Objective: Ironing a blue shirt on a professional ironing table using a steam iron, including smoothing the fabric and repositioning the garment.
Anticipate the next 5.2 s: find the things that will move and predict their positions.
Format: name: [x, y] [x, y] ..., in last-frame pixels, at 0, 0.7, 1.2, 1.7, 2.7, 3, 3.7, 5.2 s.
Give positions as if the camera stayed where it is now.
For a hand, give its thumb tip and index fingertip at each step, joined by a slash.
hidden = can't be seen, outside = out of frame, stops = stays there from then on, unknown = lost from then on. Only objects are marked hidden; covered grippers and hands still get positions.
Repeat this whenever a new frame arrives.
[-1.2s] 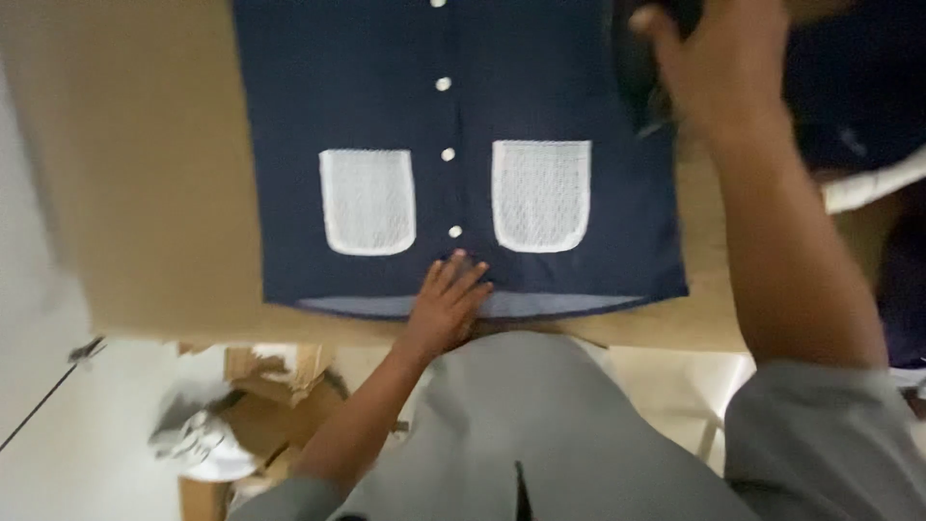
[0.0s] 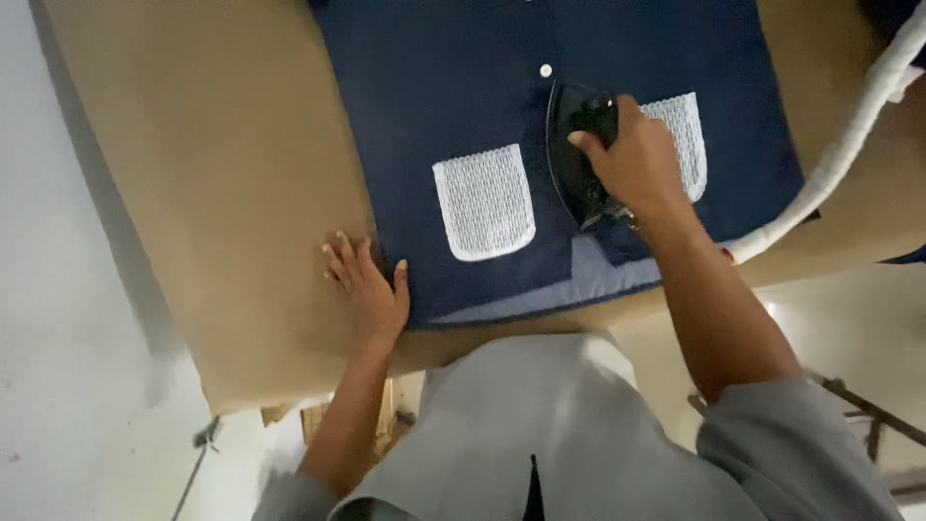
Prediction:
black steam iron: [590, 152] [533, 40] [529, 17] outside [591, 186] [593, 171] [431, 58] [556, 283]
left hand: [401, 265]/[362, 240] [358, 144]/[355, 155] [376, 203]/[366, 216] [398, 300]/[394, 312] [473, 82]/[485, 65] outside [406, 330]/[407, 338] [396, 342]/[399, 332]
right hand: [569, 145]/[609, 130] [510, 15]/outside outside outside [576, 180]/[606, 157] [588, 164]/[613, 130] [394, 48]/[422, 16] [546, 320]/[559, 296]

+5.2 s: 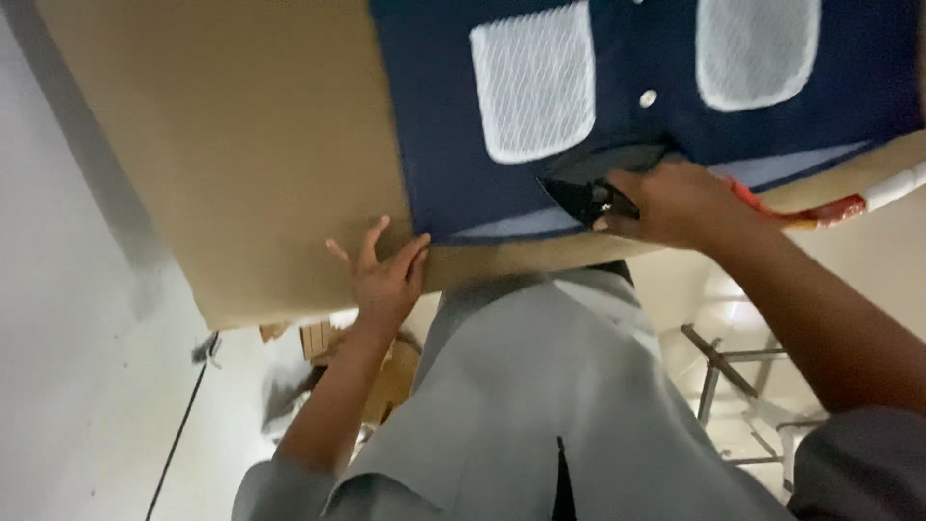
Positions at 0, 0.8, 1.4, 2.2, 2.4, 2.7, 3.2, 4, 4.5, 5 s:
black steam iron: [615, 185] [578, 152] [577, 24] [715, 10] outside [716, 73] [862, 109] [853, 142] [732, 162] [717, 88]
left hand: [422, 252]/[426, 241] [452, 275]/[450, 259] [498, 214]/[491, 199] [506, 193]/[503, 158] [509, 195]/[503, 167] [544, 225]/[530, 197] [678, 192]/[671, 174] [671, 164]/[673, 159] [631, 206]/[633, 188] [686, 209]/[683, 182]
right hand: [601, 228]/[614, 202] [549, 174]/[575, 141] outside [668, 1]/outside outside [682, 91]/[686, 59] [825, 154]/[813, 118] [824, 148]/[835, 119] [702, 157]/[720, 131] [681, 47]/[724, 24]

